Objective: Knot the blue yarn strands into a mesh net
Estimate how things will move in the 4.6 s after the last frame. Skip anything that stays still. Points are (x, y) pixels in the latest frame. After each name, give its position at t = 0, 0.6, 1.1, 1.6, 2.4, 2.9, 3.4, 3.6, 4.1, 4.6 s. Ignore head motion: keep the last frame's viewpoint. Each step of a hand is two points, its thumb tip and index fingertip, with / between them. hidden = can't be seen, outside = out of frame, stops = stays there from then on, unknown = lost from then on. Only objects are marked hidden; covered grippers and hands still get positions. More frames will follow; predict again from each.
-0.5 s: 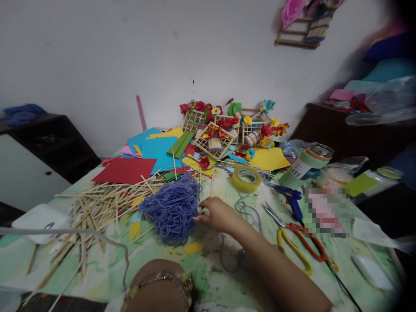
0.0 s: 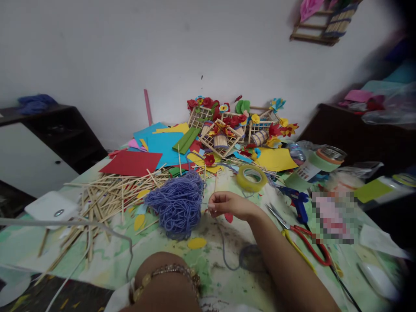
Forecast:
bundle of blue yarn: (177, 204) (191, 207) (212, 205) (210, 201) (218, 208) (220, 207) (221, 207) (219, 205) (212, 194) (199, 203)
right hand: (209, 207)/(212, 208) (314, 158)/(309, 168) (386, 159)/(375, 170) (325, 162)/(321, 167) (245, 175)/(244, 178) (243, 185)/(241, 176) (249, 184)/(253, 183) (253, 181)/(264, 182) (270, 174)/(281, 178) (261, 176)/(271, 178)

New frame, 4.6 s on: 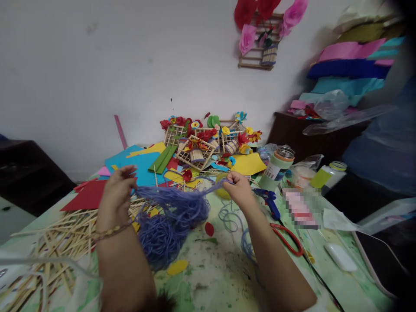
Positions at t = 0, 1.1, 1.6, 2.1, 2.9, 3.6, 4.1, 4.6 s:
bundle of blue yarn: (170, 222) (183, 221) (178, 226) (180, 220) (182, 217) (159, 216) (159, 216) (172, 216)
left hand: (134, 181)/(135, 170) (193, 172)/(189, 181) (211, 176)/(213, 185) (198, 194)/(204, 188) (195, 185)/(190, 188) (152, 175)/(144, 176) (149, 169)/(145, 174) (169, 179)/(162, 181)
right hand: (226, 184)/(234, 184) (254, 167)/(258, 169) (199, 210)/(200, 204) (220, 177)/(218, 184) (213, 193)/(215, 195) (221, 189)/(222, 189) (245, 170)/(244, 173) (217, 183)/(216, 185)

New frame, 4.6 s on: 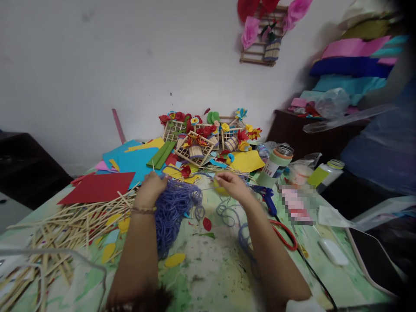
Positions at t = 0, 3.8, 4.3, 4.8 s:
left hand: (168, 174)/(160, 176) (183, 184)/(183, 184) (188, 187)/(191, 182) (179, 180)/(180, 179)
right hand: (215, 179)/(214, 181) (207, 181)/(206, 193) (244, 160)/(234, 169) unknown

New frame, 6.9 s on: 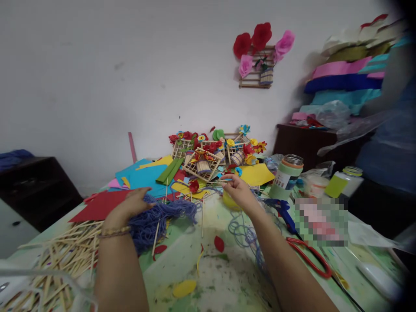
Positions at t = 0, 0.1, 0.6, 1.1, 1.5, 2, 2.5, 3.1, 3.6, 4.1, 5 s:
bundle of blue yarn: (156, 219) (156, 221) (155, 219) (158, 216) (161, 217) (168, 224) (165, 229) (165, 224) (166, 225) stops
left hand: (155, 201)/(155, 191) (173, 200)/(177, 188) (176, 197)/(174, 199) (172, 195)/(173, 193) (177, 196)/(178, 195) (196, 198)/(194, 203) (199, 202)/(197, 206) (188, 179)/(184, 185) (196, 182)/(193, 189) unknown
right hand: (221, 184)/(221, 180) (226, 179)/(226, 177) (255, 171)/(255, 169) (262, 173)/(261, 170) (266, 175)/(268, 173) (218, 192)/(215, 192) (198, 211)/(199, 208) (203, 220)/(204, 219) (201, 204)/(200, 199) (207, 197)/(208, 198) (226, 185)/(226, 187)

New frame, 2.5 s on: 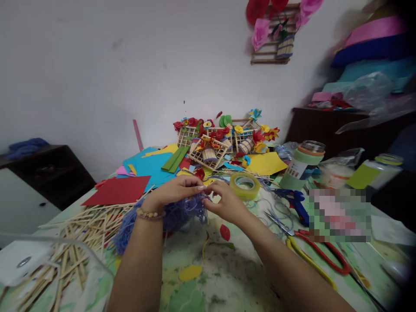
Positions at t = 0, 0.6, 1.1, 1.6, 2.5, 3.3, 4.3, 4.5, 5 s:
bundle of blue yarn: (169, 217) (169, 212) (170, 213) (171, 214) (172, 215) (151, 209) (150, 219) (151, 218) (148, 220)
left hand: (205, 190)/(202, 195) (193, 166)/(189, 173) (202, 170)/(198, 177) unknown
right hand: (203, 200)/(204, 197) (209, 208)/(210, 208) (207, 192)/(206, 187) (213, 185)/(215, 186) (235, 173)/(235, 176) outside/(414, 157) unknown

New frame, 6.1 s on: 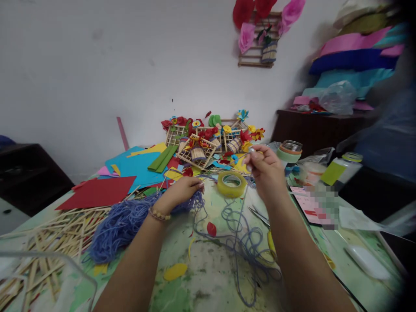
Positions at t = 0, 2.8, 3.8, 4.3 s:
left hand: (204, 184)/(201, 192) (180, 178)/(181, 183) (194, 183)/(193, 188) (194, 183)/(193, 189)
right hand: (252, 153)/(254, 149) (400, 161)/(341, 135) (211, 177)/(213, 178) (205, 182)/(207, 180)

